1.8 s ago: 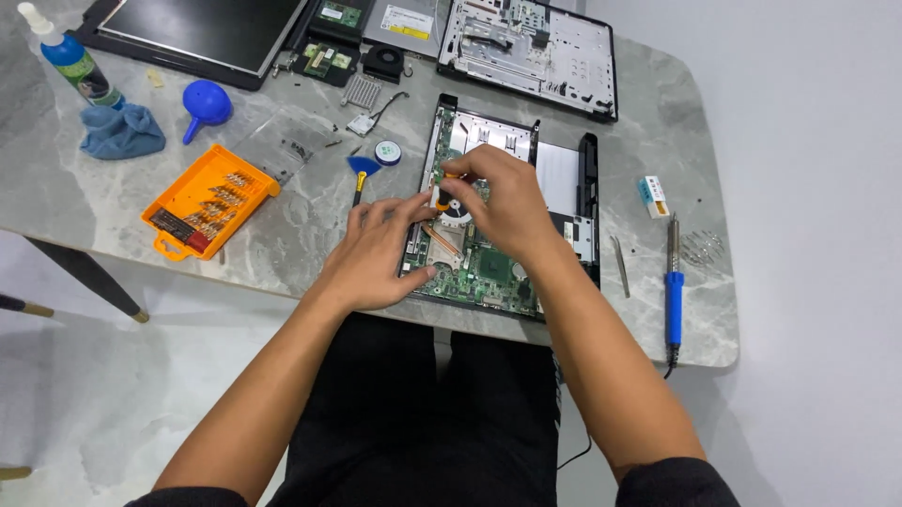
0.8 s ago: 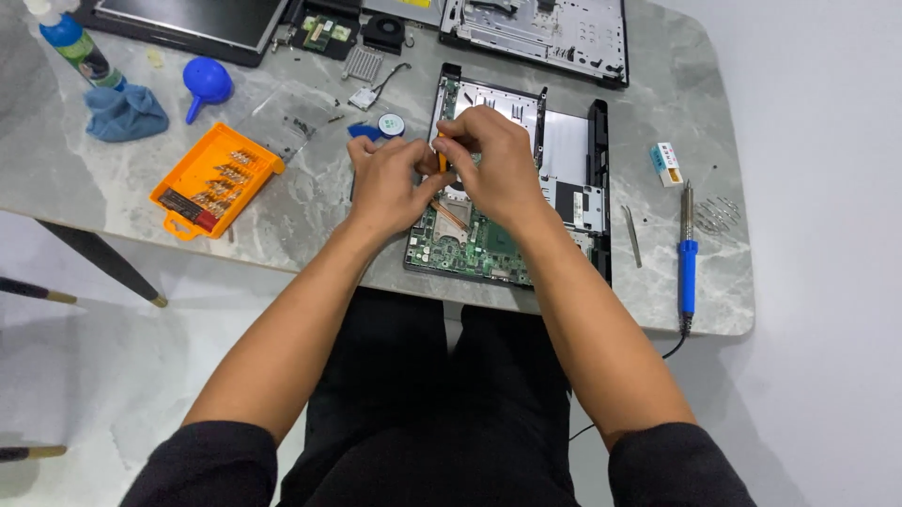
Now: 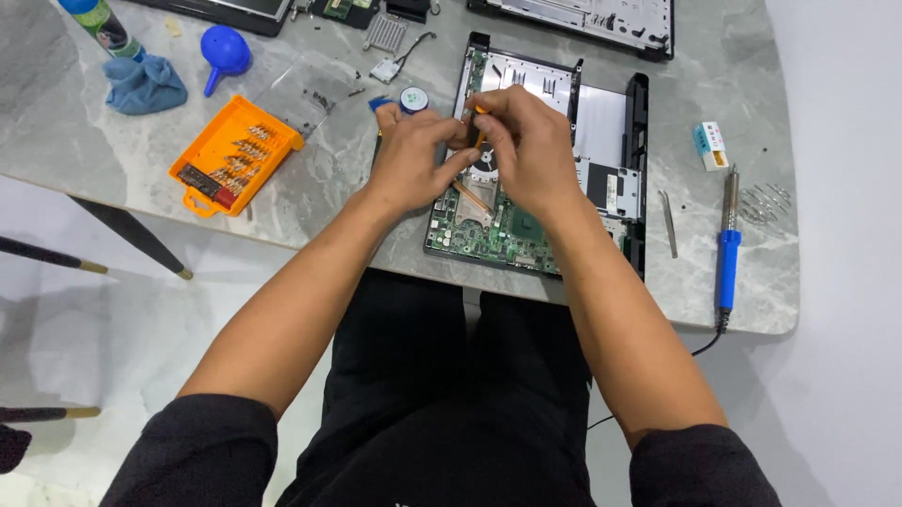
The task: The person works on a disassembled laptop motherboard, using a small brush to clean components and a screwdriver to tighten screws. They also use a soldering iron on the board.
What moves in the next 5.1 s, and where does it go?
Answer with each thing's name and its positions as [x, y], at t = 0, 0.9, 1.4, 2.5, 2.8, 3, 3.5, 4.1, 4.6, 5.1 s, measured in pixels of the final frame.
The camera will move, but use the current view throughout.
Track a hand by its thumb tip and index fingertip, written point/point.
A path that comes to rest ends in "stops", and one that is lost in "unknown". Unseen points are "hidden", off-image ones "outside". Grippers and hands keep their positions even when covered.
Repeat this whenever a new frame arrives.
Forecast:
orange and black screwdriver: [479, 130] [483, 143] [465, 131] [443, 130] [441, 132] [442, 142] [450, 128] [511, 111] [372, 131] [321, 153]
laptop base with green motherboard: [543, 165] [543, 165] [543, 165] [543, 165] [543, 165] [543, 165] [543, 165] [543, 165] [543, 165] [516, 174]
left hand: [477, 154]/[464, 152] [486, 159]/[482, 168] [466, 158]/[471, 149] [456, 160]/[437, 152] [456, 165]/[441, 155] [454, 167]/[440, 154] [459, 152]/[459, 138] [454, 140]/[457, 109] [370, 145]/[377, 141] [326, 176]/[322, 147]
right hand: [480, 120]/[475, 108] [487, 122]/[503, 130] [458, 126]/[472, 106] [451, 108]/[428, 101] [425, 117]/[426, 109] [437, 111]/[427, 105] [449, 118]/[442, 85] [512, 134]/[538, 132] [531, 202]/[534, 176] [563, 294]/[581, 278]

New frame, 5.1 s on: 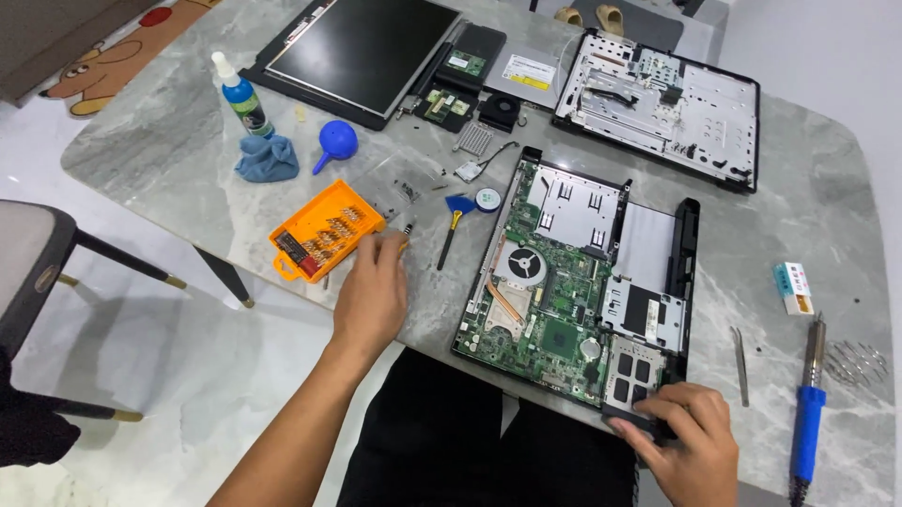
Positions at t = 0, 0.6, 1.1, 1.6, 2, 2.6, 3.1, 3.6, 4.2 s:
orange and black screwdriver: [402, 242] [420, 226] [414, 244] stops
laptop base with green motherboard: [581, 286] [582, 282] [600, 271] [608, 262] [608, 259] [614, 277] stops
blue-handled soldering iron: [810, 401] [810, 401] [810, 401] [810, 401] [810, 401] [815, 409] [861, 429] [892, 437] outside
left hand: [401, 264]/[403, 237] [431, 255]/[428, 227] [478, 339]/[471, 247] [521, 338]/[524, 266] [527, 337]/[516, 286] [532, 359]/[516, 306] stops
right hand: [616, 422]/[639, 410] [612, 416]/[652, 410] [610, 398]/[655, 411] [624, 379]/[667, 366] [858, 437]/[887, 434] [801, 421]/[817, 436] [848, 444]/[867, 446] [887, 494]/[862, 453] outside

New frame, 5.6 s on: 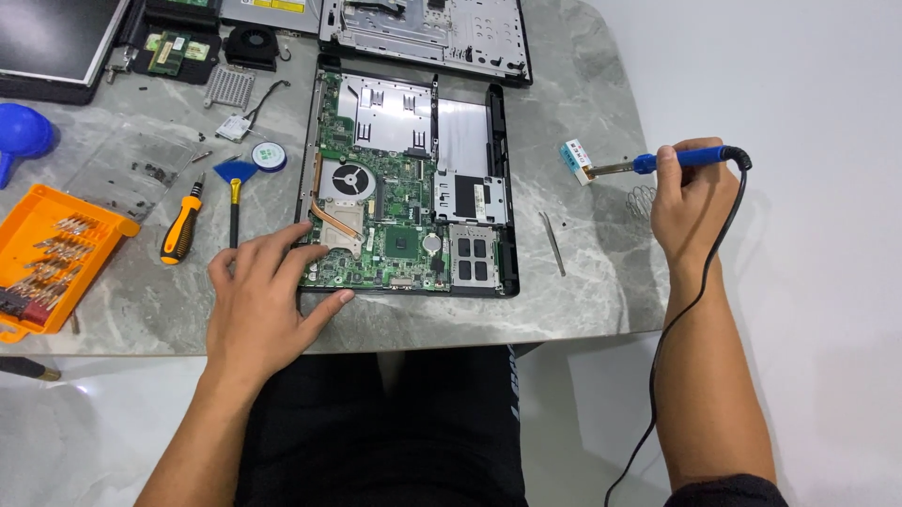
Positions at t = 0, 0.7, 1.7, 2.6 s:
blue-handled soldering iron: [654, 162] [666, 162] [608, 156] [591, 220]
left hand: [349, 296]/[321, 249] [347, 296]/[320, 249] [104, 267]/[78, 253] [79, 296]/outside
right hand: [669, 149]/[672, 158] [686, 150]/[691, 157] [656, 217]/[639, 224] [618, 237]/[603, 234]

